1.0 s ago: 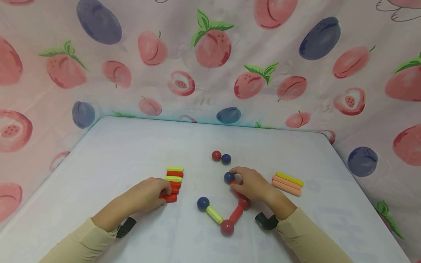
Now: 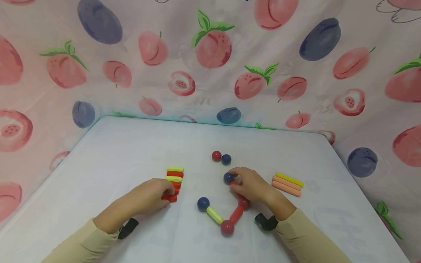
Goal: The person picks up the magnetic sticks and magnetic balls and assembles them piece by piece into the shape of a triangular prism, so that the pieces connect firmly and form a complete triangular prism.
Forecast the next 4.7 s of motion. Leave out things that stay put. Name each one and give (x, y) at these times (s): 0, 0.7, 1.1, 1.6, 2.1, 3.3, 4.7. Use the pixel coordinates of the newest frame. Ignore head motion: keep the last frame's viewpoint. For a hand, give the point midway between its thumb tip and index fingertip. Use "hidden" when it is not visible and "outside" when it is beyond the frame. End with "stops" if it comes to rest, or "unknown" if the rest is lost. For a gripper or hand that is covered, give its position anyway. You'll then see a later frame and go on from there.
blue magnetic ball: (203, 205) (204, 206) (204, 203) (206, 196) (214, 194) (219, 193) (221, 193)
yellow magnetic stick: (214, 216) (216, 217) (215, 215) (214, 210) (218, 209) (220, 209) (224, 208)
left hand: (172, 201) (201, 206) (204, 204) (205, 196) (213, 193) (218, 193) (226, 180)
right hand: (230, 181) (229, 181) (234, 184) (232, 189) (230, 190) stops

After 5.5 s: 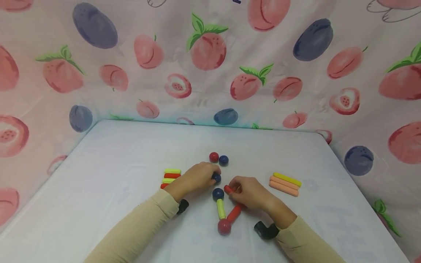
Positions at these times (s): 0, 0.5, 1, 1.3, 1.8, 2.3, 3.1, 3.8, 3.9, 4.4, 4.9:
blue magnetic ball: (218, 194) (218, 194) (218, 194) (218, 194) (218, 194) (218, 194) (219, 193) (217, 190) (217, 190) (217, 187) (217, 186)
yellow magnetic stick: (221, 209) (221, 209) (221, 209) (221, 209) (221, 209) (221, 209) (221, 209) (219, 205) (219, 204) (218, 202) (217, 200)
red magnetic ball: (224, 226) (224, 226) (224, 226) (224, 226) (224, 226) (224, 226) (224, 226) (220, 221) (220, 221) (218, 219) (215, 217)
blue magnetic ball: (216, 178) (211, 175) (208, 168) (208, 168) (212, 175) (210, 169) stops
left hand: (220, 178) (214, 176) (211, 167) (210, 167) (212, 171) (212, 169) (221, 191) (219, 190) (219, 189) (218, 187) (219, 198)

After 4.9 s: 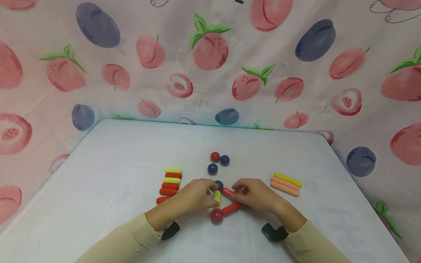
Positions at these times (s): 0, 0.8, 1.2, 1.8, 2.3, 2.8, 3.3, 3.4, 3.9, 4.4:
red magnetic ball: (216, 216) (209, 206) (206, 207) stops
red magnetic stick: (230, 210) (223, 207) stops
red magnetic stick: (163, 200) (163, 200) (163, 200) (163, 200) (164, 200) (166, 200) (168, 207) (169, 208) (183, 203) (205, 186)
left hand: (220, 197) (213, 206) (208, 206) (209, 207) (192, 201) (169, 204) (169, 210) (171, 211) (188, 204) (205, 186)
right hand: (232, 194) (232, 200) (229, 201) (229, 203) stops

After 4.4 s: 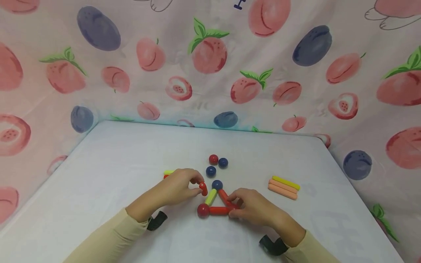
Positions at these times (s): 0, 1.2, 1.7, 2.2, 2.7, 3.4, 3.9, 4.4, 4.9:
red magnetic stick: (203, 188) (219, 177) stops
red magnetic stick: (167, 192) (167, 192) (167, 193) (167, 194) (167, 194) (168, 199) (177, 207) (191, 200) (201, 200)
left hand: (203, 188) (221, 178) (208, 180) (186, 190) (171, 195) (171, 200) (181, 208) (196, 201) (205, 201)

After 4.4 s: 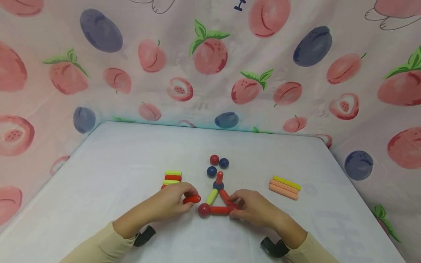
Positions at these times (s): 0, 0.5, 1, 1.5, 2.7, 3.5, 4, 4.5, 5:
blue magnetic ball: (218, 186) (218, 186) (218, 186) (218, 186) (219, 187) (230, 181) stops
yellow magnetic stick: (212, 197) (212, 197) (212, 197) (212, 197) (215, 197) (225, 189) stops
red magnetic ball: (204, 210) (204, 210) (204, 210) (204, 210) (209, 213) (218, 204) stops
red magnetic stick: (220, 210) (220, 210) (220, 210) (220, 210) (224, 211) (231, 204) stops
red magnetic ball: (235, 209) (235, 209) (235, 209) (235, 209) (238, 208) (246, 202) stops
red magnetic stick: (226, 197) (226, 197) (226, 197) (226, 197) (228, 197) (237, 192) stops
red magnetic stick: (220, 178) (220, 178) (220, 178) (220, 178) (221, 178) (232, 173) stops
red magnetic stick: (192, 199) (202, 199) (206, 201) (207, 201) (207, 205) (220, 196) stops
left hand: (197, 201) (205, 201) (209, 202) (211, 202) (210, 210) (221, 201) (215, 185) (214, 166) (216, 172)
right hand: (228, 208) (228, 208) (228, 208) (228, 208) (232, 207) (241, 202) stops

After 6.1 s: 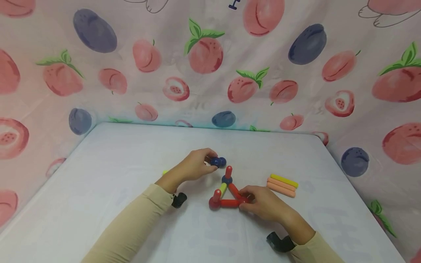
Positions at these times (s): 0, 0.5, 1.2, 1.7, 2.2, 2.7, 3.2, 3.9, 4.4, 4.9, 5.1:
blue magnetic ball: (215, 162) (230, 162) stops
blue magnetic ball: (222, 162) (222, 162) (222, 162) (222, 162) (221, 163) (219, 170) (218, 175) (212, 173) (215, 178) (220, 185) (219, 187)
left hand: (218, 163) (231, 162) (231, 162) (222, 160) (224, 163) (222, 167) (220, 174) (215, 174) (216, 178) (222, 185) (222, 186)

